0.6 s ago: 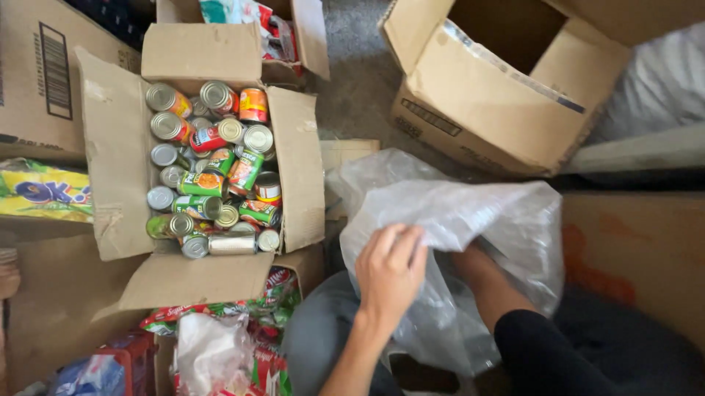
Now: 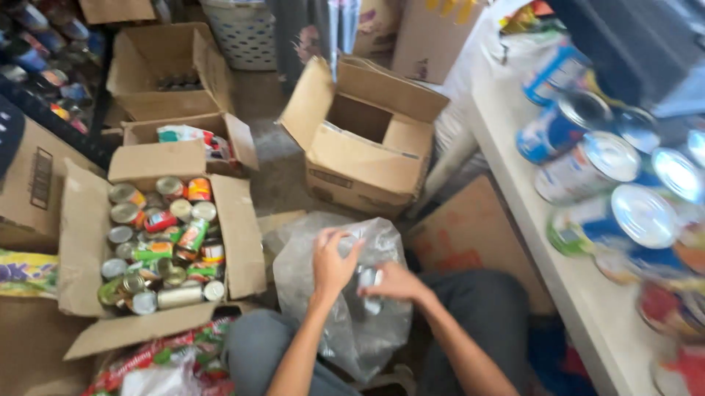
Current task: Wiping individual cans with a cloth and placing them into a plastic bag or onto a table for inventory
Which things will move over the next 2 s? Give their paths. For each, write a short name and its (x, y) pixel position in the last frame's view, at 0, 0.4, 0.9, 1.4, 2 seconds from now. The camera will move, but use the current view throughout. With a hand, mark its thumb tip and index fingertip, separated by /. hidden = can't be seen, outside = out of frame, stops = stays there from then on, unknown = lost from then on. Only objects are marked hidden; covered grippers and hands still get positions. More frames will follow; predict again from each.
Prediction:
small unlabeled silver can: (370, 289) (384, 272) (366, 262) (357, 257) (345, 260)
white cloth: hidden (402, 270) (415, 246) (365, 275) (353, 273)
left hand: (363, 242)/(352, 237) (372, 237)/(395, 253) (348, 239)/(368, 246) (345, 243)/(353, 240) (335, 248)/(350, 241)
right hand: (360, 299)/(367, 289) (399, 254)/(390, 253) (414, 247)/(428, 226) (362, 290)/(353, 280) (329, 320)/(347, 270)

